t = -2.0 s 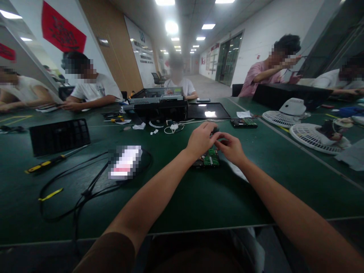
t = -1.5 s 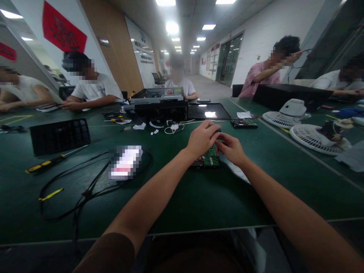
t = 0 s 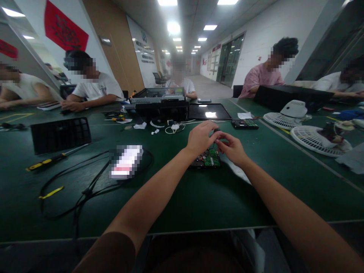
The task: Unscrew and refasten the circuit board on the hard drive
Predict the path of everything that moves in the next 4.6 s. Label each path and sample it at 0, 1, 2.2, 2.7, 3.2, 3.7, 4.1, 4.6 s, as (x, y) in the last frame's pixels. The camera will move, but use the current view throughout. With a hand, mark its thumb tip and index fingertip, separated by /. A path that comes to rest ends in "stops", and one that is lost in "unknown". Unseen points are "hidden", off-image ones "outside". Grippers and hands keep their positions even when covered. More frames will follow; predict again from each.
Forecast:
dark green-handled screwdriver: (216, 134) (221, 135) (279, 134) (256, 144) (252, 141) (227, 148) (222, 152) (222, 152)
left hand: (220, 132)/(218, 130) (221, 134)/(226, 131) (198, 172)/(196, 144) (199, 171)/(197, 145) (198, 171)/(197, 145) stops
right hand: (215, 142)/(215, 135) (216, 142)/(219, 139) (273, 127)/(271, 130) (255, 145)/(255, 144) (249, 142)/(251, 140) (219, 150)/(217, 151) (216, 155)/(214, 154) (215, 155)/(213, 155)

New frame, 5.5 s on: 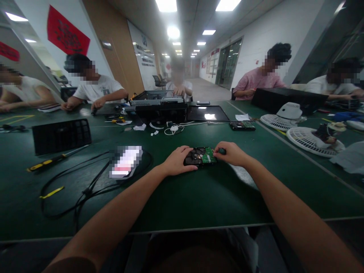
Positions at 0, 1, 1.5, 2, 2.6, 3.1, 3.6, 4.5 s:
dark green-handled screwdriver: (222, 151) (219, 152) (219, 151) (221, 151) (219, 152) (221, 152) (219, 153) (231, 138)
right hand: (214, 154)/(214, 154) (215, 154)/(214, 154) (214, 155)/(211, 154) (215, 153)/(212, 153) (214, 153)/(212, 154) (215, 153)/(213, 154) (213, 155)/(213, 156) (227, 133)/(227, 135)

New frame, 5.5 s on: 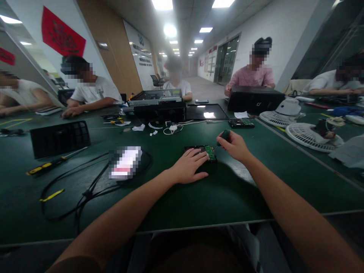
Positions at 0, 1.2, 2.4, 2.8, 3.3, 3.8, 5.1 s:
right hand: (217, 138)/(219, 138) (216, 138)/(222, 127) (216, 139)/(219, 128) (217, 141)/(220, 127) (217, 139)/(220, 127) (216, 138)/(222, 128) (215, 140)/(219, 128)

